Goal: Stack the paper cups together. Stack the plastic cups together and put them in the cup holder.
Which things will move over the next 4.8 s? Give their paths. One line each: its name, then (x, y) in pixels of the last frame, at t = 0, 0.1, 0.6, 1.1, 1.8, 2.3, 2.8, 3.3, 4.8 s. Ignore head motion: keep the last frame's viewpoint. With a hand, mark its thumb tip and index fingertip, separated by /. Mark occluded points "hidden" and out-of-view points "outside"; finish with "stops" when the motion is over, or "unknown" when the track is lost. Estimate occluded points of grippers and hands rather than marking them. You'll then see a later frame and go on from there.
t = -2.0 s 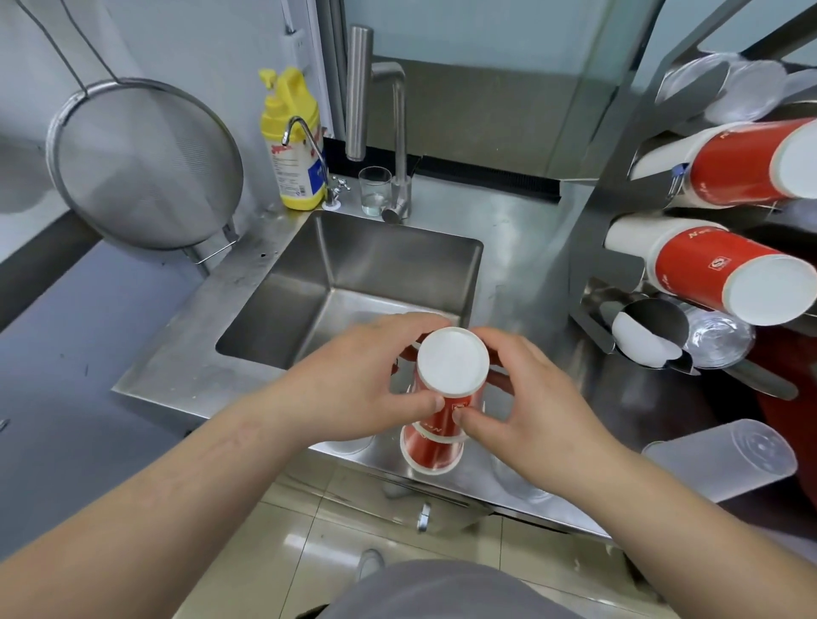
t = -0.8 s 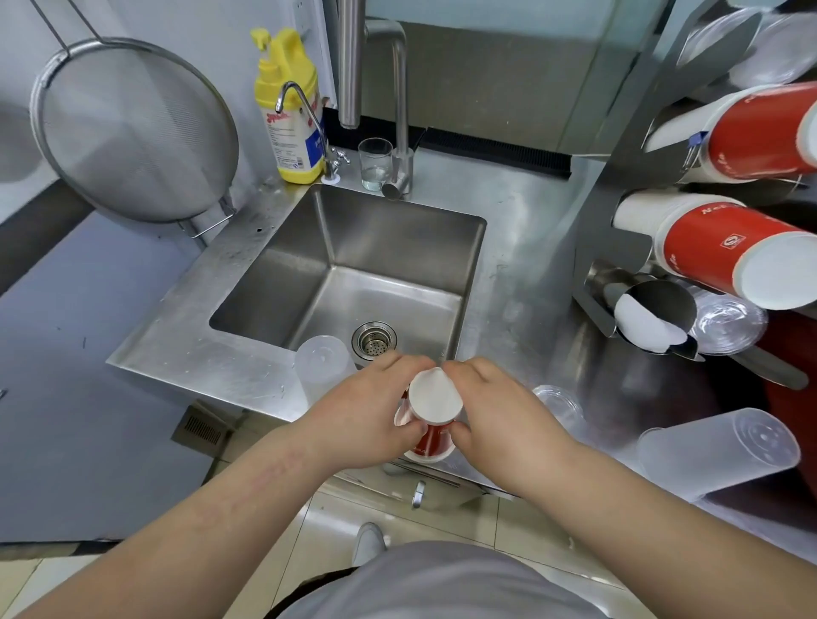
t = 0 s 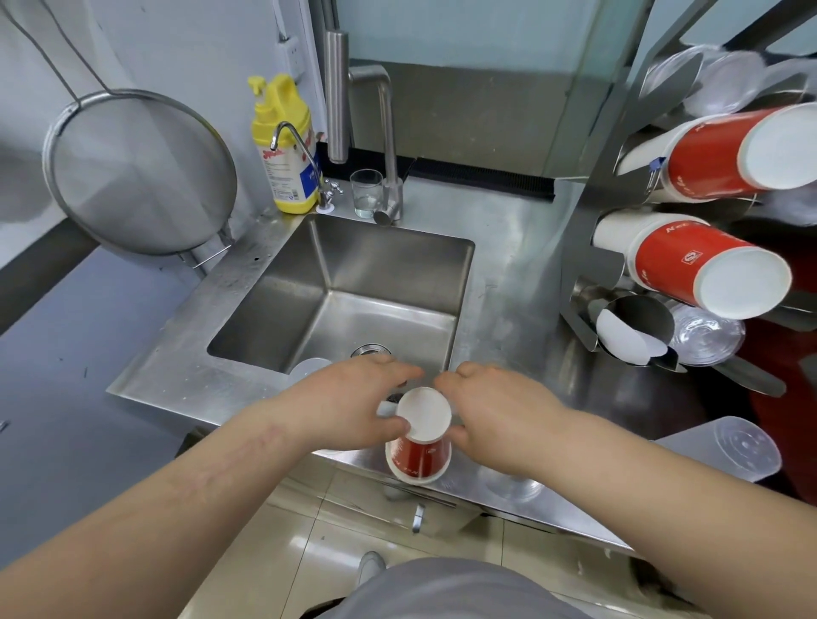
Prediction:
tall frosted plastic cup: (717, 452) (717, 452) (717, 452) (717, 452) (717, 452) (729, 471) (747, 436) (678, 387) (275, 333)
left hand: (414, 417)/(431, 364) (420, 407)/(432, 362) (500, 346)/(524, 317) (714, 426)/(749, 406) (748, 469)/(788, 406) (755, 471)/(777, 432) (772, 452)/outside (617, 406)/(669, 323) (240, 331)/(252, 249)
right hand: (442, 411)/(433, 385) (445, 409)/(437, 380) (534, 370)/(510, 331) (796, 453)/(765, 409) (730, 505)/(764, 455) (713, 508)/(715, 453) (728, 493)/(751, 429) (709, 446)/(745, 376) (307, 386)/(300, 318)

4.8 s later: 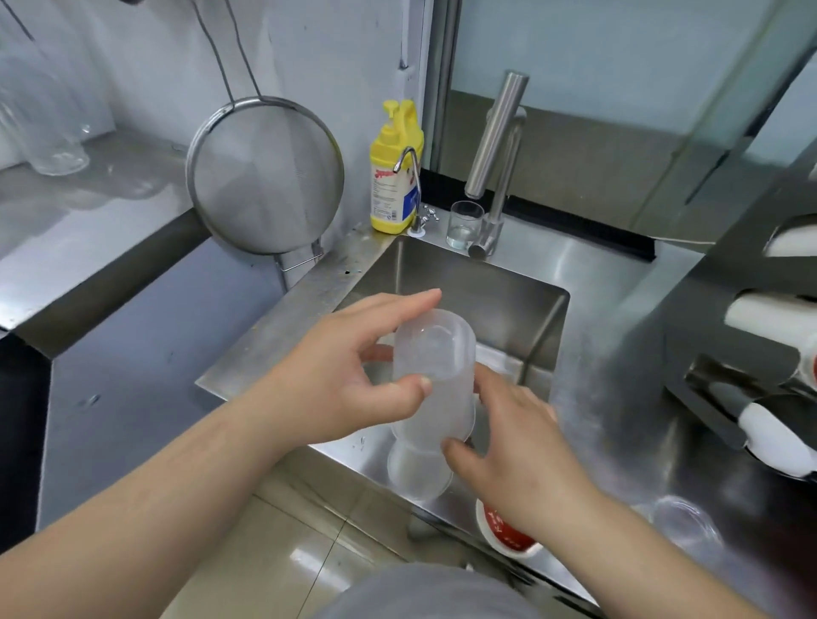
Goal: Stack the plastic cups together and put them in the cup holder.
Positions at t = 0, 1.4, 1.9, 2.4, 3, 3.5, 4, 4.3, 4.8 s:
tall frosted plastic cup: (434, 378) (420, 438) (412, 447) (457, 407) outside outside outside outside outside
left hand: (424, 378)/(446, 291) (394, 455)/(420, 391) (409, 484)/(416, 427) (448, 444)/(443, 362) outside outside outside outside outside
right hand: (445, 438)/(444, 361) (433, 439)/(433, 395) (411, 461)/(399, 392) (455, 437)/(451, 350) outside unknown

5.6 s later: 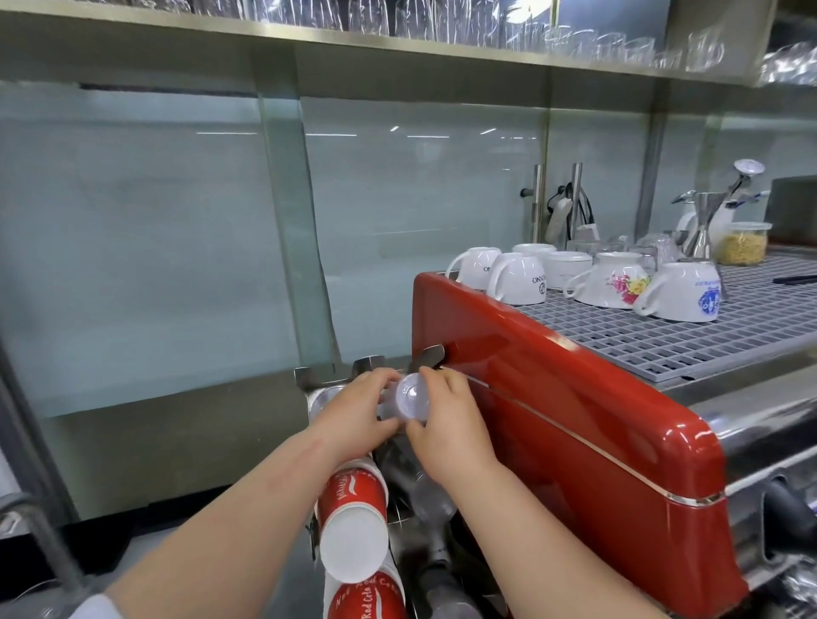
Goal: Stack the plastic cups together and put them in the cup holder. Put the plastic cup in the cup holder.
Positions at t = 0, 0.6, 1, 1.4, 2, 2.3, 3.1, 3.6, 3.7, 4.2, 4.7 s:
left hand: (406, 418)/(405, 380) (409, 419)/(405, 381) (409, 420)/(419, 383) (391, 424)/(398, 402) outside/(262, 567) outside outside outside outside outside outside
right hand: (415, 420)/(421, 367) (421, 419)/(421, 371) (427, 431)/(422, 381) (426, 420)/(427, 397) (349, 570)/(335, 524) outside outside outside outside outside outside/(519, 593)

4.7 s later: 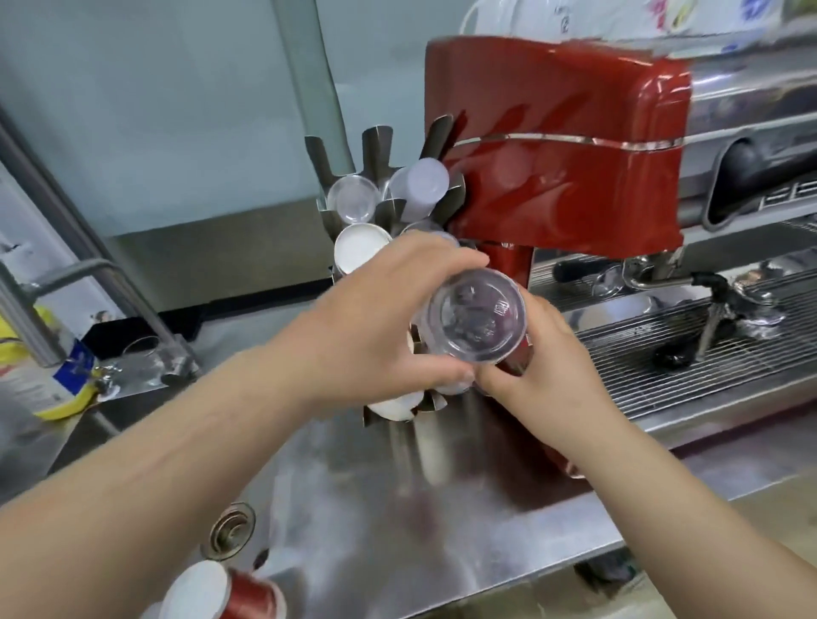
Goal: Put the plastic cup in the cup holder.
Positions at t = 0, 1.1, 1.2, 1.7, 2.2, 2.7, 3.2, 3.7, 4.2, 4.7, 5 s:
clear plastic cup: (471, 319) (447, 224) (444, 224) (444, 221) (444, 216) (441, 213) (440, 222) (434, 235) (432, 247) (433, 252) (428, 243)
left hand: (474, 374)/(484, 264) (438, 237)/(469, 175) (436, 236)/(467, 175) (438, 235)/(465, 173) (438, 226)/(471, 169) (433, 223)/(468, 164) (432, 239)/(462, 173) (427, 214)/(444, 201) (423, 224)/(436, 227) (424, 230)/(440, 233) (412, 222)/(427, 227)
right hand: (469, 366)/(496, 279) (441, 260)/(453, 226) (441, 258)/(451, 223) (450, 258)/(449, 223) (450, 247)/(467, 191) (452, 241)/(462, 188) (440, 253)/(463, 198) (431, 260)/(453, 211) (444, 268)/(446, 226) (446, 261)/(443, 233) (442, 247)/(448, 231)

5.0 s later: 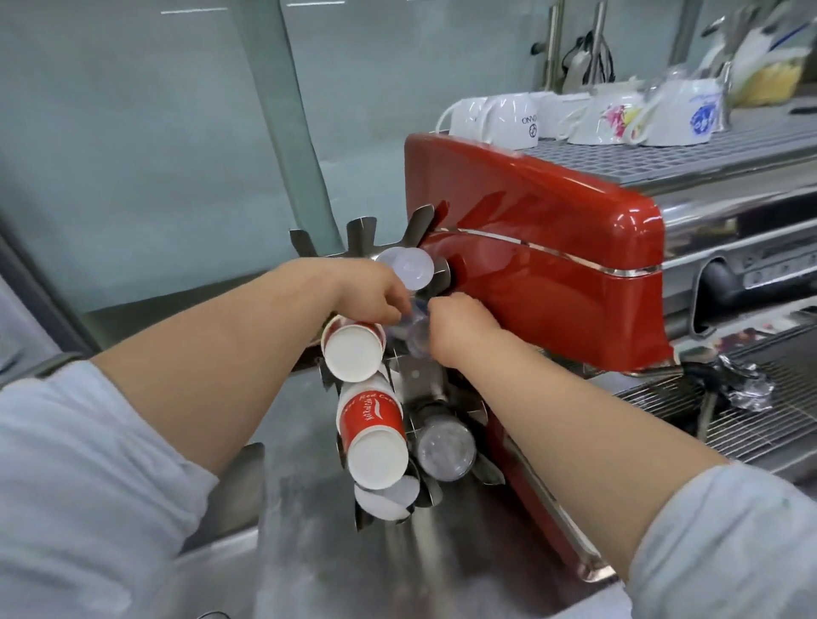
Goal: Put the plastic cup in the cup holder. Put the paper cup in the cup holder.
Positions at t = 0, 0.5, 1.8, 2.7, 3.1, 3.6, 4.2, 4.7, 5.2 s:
red paper cup: hidden hidden outside outside outside (282, 519) (390, 465) (385, 471) (374, 451)
left hand: (400, 315)/(415, 317) (291, 314)/(320, 304) outside outside outside (277, 554)/(254, 467) (368, 485)/(347, 397) (376, 498)/(356, 420) (368, 480)/(354, 410)
right hand: (430, 335)/(436, 317) (359, 292)/(378, 283) outside outside outside (272, 607)/(248, 500) (389, 542)/(392, 442) (386, 534)/(382, 446) (378, 497)/(366, 432)

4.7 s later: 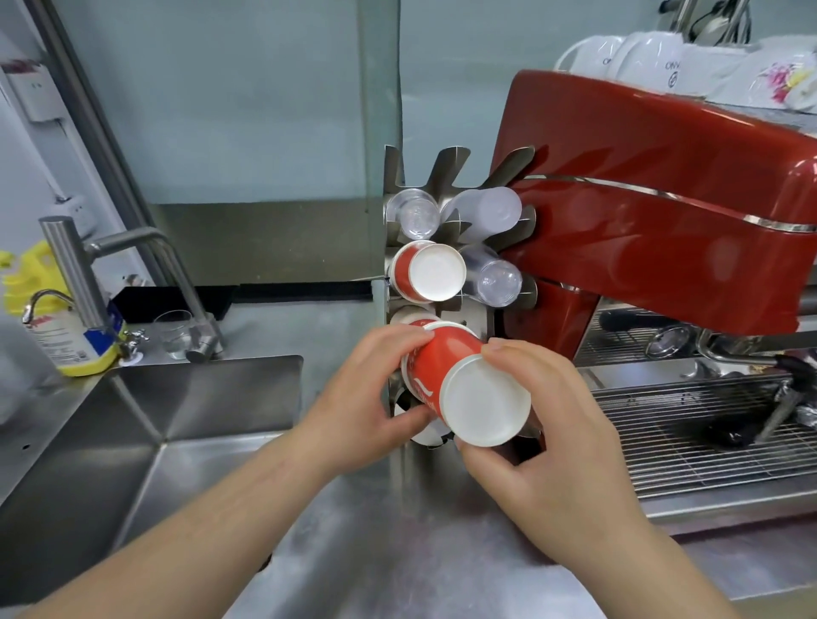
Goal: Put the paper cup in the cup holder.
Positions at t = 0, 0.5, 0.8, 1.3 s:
red paper cup: (462, 380) (439, 369) (435, 368) (431, 364)
left hand: (439, 407)/(434, 333) (421, 397)/(420, 330) (418, 393)/(419, 326) (417, 389)/(417, 323)
right hand: (460, 431)/(480, 348) (439, 408)/(446, 343) (432, 406)/(438, 345) (427, 397)/(428, 344)

